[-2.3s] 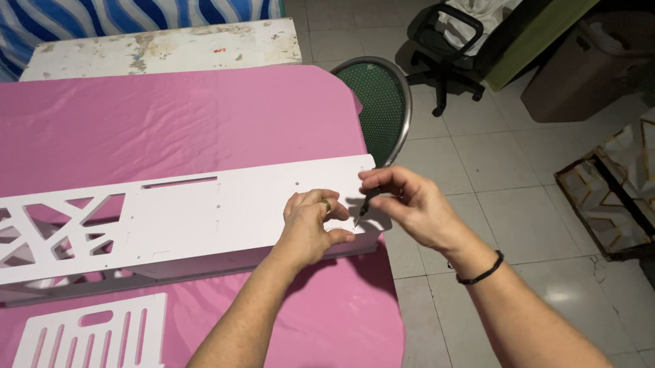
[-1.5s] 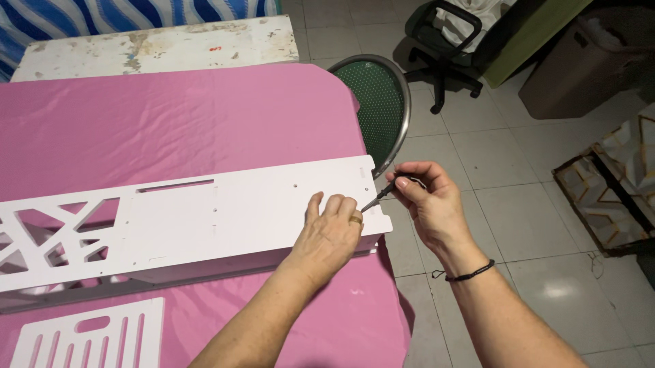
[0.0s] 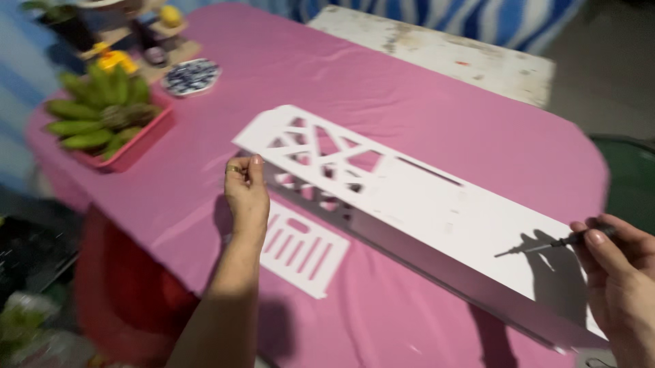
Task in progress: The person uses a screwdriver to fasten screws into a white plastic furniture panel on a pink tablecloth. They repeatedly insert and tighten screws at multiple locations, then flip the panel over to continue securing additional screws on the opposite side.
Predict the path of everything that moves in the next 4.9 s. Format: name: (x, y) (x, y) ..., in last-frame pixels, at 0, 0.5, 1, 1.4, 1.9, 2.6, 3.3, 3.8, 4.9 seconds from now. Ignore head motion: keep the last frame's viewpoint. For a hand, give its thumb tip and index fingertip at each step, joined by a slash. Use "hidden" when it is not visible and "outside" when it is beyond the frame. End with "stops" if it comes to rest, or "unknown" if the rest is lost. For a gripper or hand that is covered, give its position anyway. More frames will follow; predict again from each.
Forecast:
small black screwdriver: (563, 241) (482, 216) (505, 223) (594, 232) outside (647, 264) (649, 264) (652, 263) outside
left hand: (256, 162)/(257, 170) (218, 186)/(215, 190) (218, 166)/(216, 172) (347, 132)/(351, 133) (603, 300)/(603, 274) (599, 285)/(602, 269) (597, 284)/(597, 266) (595, 284)/(595, 268) (601, 281)/(604, 277)
right hand: (591, 238)/(591, 232) (501, 206)/(505, 200) (518, 214)/(526, 208) (627, 234)/(649, 225) outside outside outside outside (644, 276)/(644, 254)

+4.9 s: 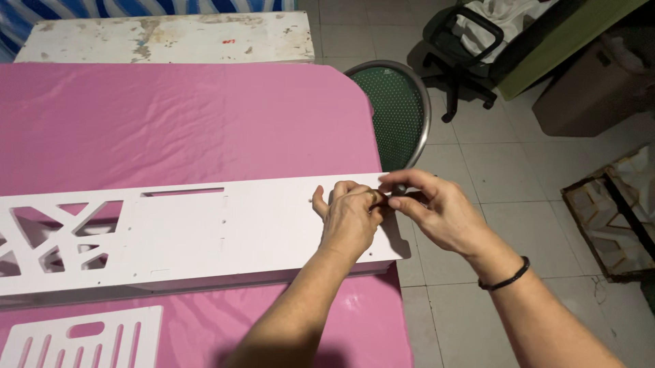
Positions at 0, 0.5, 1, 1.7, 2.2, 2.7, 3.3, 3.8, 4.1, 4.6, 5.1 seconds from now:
small black screwdriver: (396, 191) (390, 189) (387, 188) (397, 186) (399, 186) (399, 188) (397, 187) (429, 176) (431, 177) (429, 177) (423, 180)
left hand: (381, 215)/(382, 210) (376, 215)/(379, 205) (376, 217)/(378, 206) (386, 223)/(376, 197) (385, 223)/(377, 201) (385, 223)/(377, 201) (384, 216)/(378, 203) (370, 204)/(384, 193) (385, 201)/(380, 203) (378, 204)/(387, 206) (372, 192)/(368, 193)
right hand: (390, 205)/(385, 185) (380, 198)/(385, 182) (385, 189)/(382, 171) (391, 186)/(393, 168) (398, 179)/(392, 162) (401, 182)/(396, 170) (399, 177)/(394, 164) (440, 163)/(439, 152) (443, 165)/(442, 154) (440, 165)/(439, 155) (436, 167)/(436, 157)

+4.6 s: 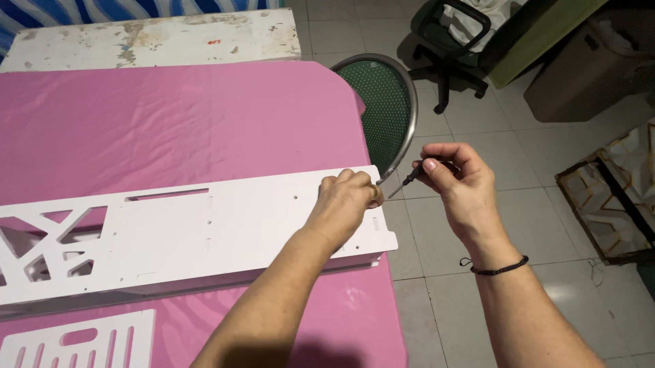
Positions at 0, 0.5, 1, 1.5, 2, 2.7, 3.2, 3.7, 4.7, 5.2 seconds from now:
small black screwdriver: (413, 174) (408, 176) (267, 211) outside outside outside stops
long white panel with lattice cutouts: (162, 233) (162, 233) (162, 233) (162, 233) (162, 233) (162, 233) (165, 237) (165, 231) (149, 144) (193, 175)
left hand: (369, 202)/(377, 204) (362, 191)/(358, 191) (265, 203)/(272, 211) (0, 343)/(5, 342) (11, 346)/(18, 347) (66, 308)/(92, 291) (84, 267)/(116, 252) (55, 258)/(85, 242) (94, 170)/(93, 157) (140, 189)/(149, 191)
right hand: (428, 160)/(427, 150) (425, 162)/(424, 152) (318, 180)/(319, 167) (96, 331)/(98, 317) outside/(90, 357) (180, 210)/(187, 196) (183, 197)/(215, 182) (181, 176)/(208, 172) (388, 211)/(397, 202) (367, 246)/(373, 225)

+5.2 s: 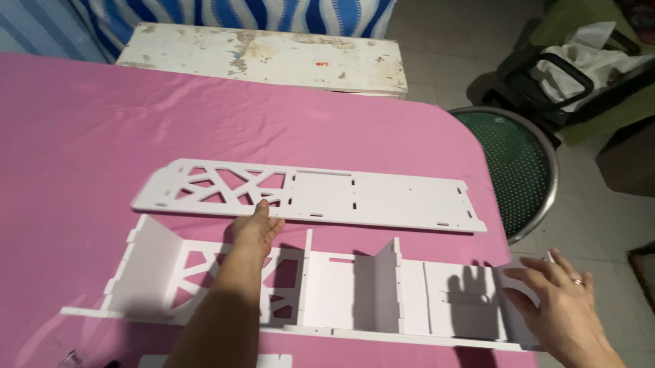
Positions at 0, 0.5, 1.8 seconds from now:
left hand: (263, 202)/(265, 205) (157, 245)/(145, 229) (149, 310)/(170, 301)
right hand: (508, 297)/(512, 276) (363, 327)/(360, 301) (164, 272)/(158, 272)

